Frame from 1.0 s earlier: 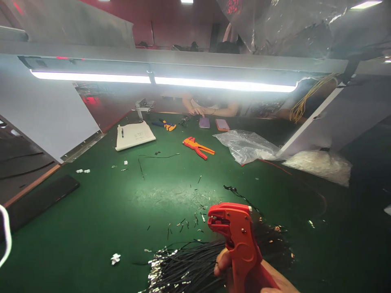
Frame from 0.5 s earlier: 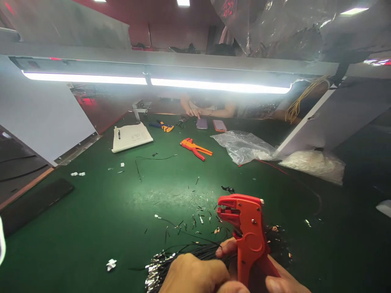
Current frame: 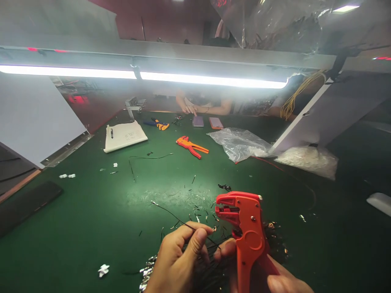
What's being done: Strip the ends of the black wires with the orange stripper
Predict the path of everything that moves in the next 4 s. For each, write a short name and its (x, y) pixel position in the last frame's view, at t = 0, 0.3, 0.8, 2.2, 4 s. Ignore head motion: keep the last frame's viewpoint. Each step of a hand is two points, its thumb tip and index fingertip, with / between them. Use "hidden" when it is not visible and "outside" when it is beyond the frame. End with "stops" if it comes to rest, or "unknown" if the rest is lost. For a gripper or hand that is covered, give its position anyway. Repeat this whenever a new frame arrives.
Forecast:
red-orange wire stripper: (247, 230) (245, 230) (242, 241) (238, 243) (235, 256)
black wire with metal terminal: (186, 225) (182, 226) (137, 233) (150, 247) (148, 269)
left hand: (211, 228)/(213, 236) (199, 221)/(196, 238) (155, 226)/(158, 225) (168, 242)/(171, 229) (182, 253)/(189, 278)
right hand: (272, 288)/(224, 255) (272, 279)/(222, 253) outside/(223, 267) outside/(219, 274) outside

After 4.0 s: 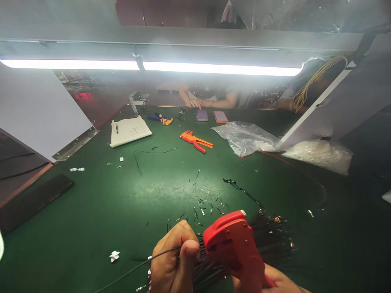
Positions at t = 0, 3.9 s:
black wire with metal terminal: (156, 256) (170, 256)
left hand: (189, 242)/(195, 266) (208, 240)/(202, 260)
right hand: outside/(233, 289) outside/(232, 281)

